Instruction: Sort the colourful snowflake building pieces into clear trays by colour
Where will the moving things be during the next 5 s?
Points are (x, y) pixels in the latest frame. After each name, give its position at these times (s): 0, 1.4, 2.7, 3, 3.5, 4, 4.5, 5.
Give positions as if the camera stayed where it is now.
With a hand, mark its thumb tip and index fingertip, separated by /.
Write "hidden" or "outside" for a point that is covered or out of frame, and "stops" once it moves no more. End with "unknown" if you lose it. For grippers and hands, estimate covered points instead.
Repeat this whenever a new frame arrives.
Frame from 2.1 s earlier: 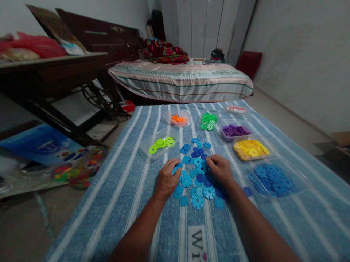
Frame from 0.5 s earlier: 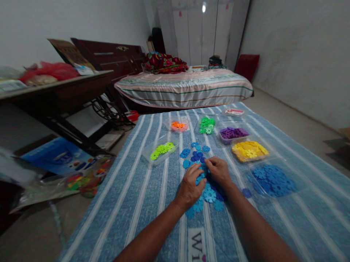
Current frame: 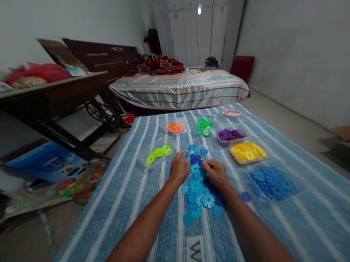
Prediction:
pile of blue snowflake pieces: (199, 184) (198, 198) (175, 210) stops
blue snowflake piece: hidden hidden (207, 168) (256, 162) hidden hidden hidden hidden
blue snowflake piece: hidden hidden hidden hidden hidden (200, 181) (216, 178) hidden
left hand: (188, 161)/(188, 154) (202, 189)/(207, 182) (192, 191)/(189, 184) (190, 188)/(186, 186) (185, 180)/(186, 182) (183, 177)/(185, 181) (184, 178)/(186, 182) (184, 177)/(184, 185)
right hand: (203, 162)/(204, 171) (210, 158)/(208, 163) (208, 166)/(208, 169) (259, 163)/(261, 164) (203, 185)/(201, 181) (197, 185)/(199, 178) (222, 178)/(224, 180) (234, 177)/(233, 178)

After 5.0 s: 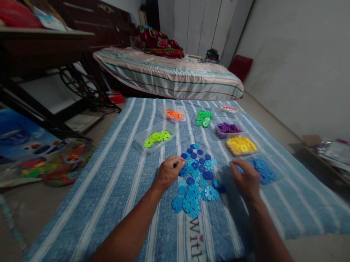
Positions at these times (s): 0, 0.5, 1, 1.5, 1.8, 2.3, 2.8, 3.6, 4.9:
dark blue snowflake piece: (238, 182) (238, 182) (238, 182) (238, 182) (238, 182) (238, 182) (238, 182) (227, 179) hidden
blue snowflake piece: hidden hidden (188, 171) (245, 157) hidden hidden hidden hidden hidden
left hand: (184, 162)/(183, 169) (184, 162)/(182, 170) (187, 165)/(186, 172) (186, 174)/(187, 167) (186, 175)/(185, 170) (192, 174)/(187, 176) (194, 172)/(195, 174) (185, 165)/(187, 162) (184, 165)/(187, 163)
right hand: (232, 164)/(230, 165) (195, 173)/(193, 171) (188, 172)/(187, 175) (249, 160)/(249, 161) (239, 167)/(238, 168) (198, 177)/(196, 174) (201, 176)/(200, 177) (222, 182)/(224, 174) (207, 172)/(208, 165)

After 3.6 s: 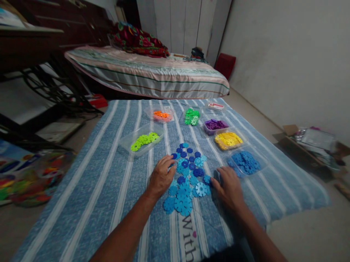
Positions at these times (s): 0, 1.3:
right hand: (212, 178)/(214, 170) (197, 171)/(197, 164)

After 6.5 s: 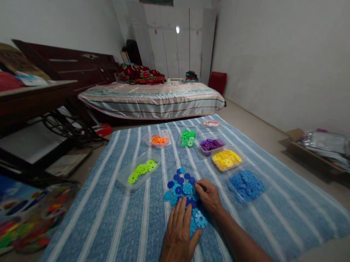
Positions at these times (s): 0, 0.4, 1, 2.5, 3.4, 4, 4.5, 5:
pile of blue snowflake pieces: (185, 195) (186, 207) (187, 210) (188, 211) stops
left hand: (195, 228)/(192, 206) (182, 209)/(174, 194) (185, 182)/(180, 171) (179, 175)/(181, 173) (179, 173)/(182, 174) (180, 174)/(182, 175) (185, 182)/(186, 177) (183, 181)/(184, 178)

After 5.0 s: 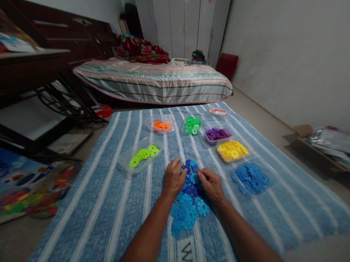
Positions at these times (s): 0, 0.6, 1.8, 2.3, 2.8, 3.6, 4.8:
clear plastic tray: (213, 122) (213, 122) (208, 119) (209, 118) (190, 127) (186, 147) (190, 147)
pile of blue snowflake pieces: (188, 198) (190, 200) (196, 187) (191, 200) stops
left hand: (185, 168)/(185, 165) (195, 173)/(196, 162) (192, 178)/(195, 175) (192, 177)/(196, 177) (183, 165)/(184, 161) (175, 162)/(175, 157) (184, 169)/(185, 167)
right hand: (199, 173)/(196, 178) (199, 172)/(196, 177) (208, 123)/(209, 124) (210, 122)/(211, 120) (190, 138)/(191, 140) (180, 158)/(182, 156) (197, 190)/(197, 176)

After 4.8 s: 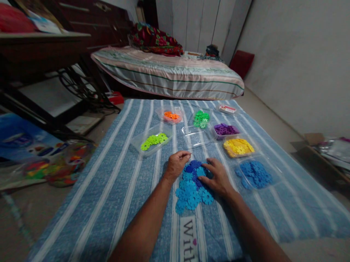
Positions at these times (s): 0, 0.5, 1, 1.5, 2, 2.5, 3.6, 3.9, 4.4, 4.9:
light blue snowflake piece: (201, 172) (207, 166) (200, 139) stops
light blue snowflake piece: hidden hidden hidden hidden hidden hidden hidden (198, 193) (197, 181) (197, 139)
left hand: (190, 156)/(191, 155) (185, 151)/(186, 151) (182, 149)/(184, 148) (182, 149)/(184, 149) (183, 149)/(184, 149) (182, 149)/(184, 148) (183, 149)/(184, 149) stops
right hand: (200, 177)/(201, 165) (205, 169)/(207, 171) (206, 132)/(208, 132) (184, 206)/(187, 188) (188, 195)/(185, 194) (196, 153)/(195, 150) (192, 199)/(192, 190) (196, 198)/(195, 197) (197, 183)/(198, 185) (203, 143)/(203, 144)

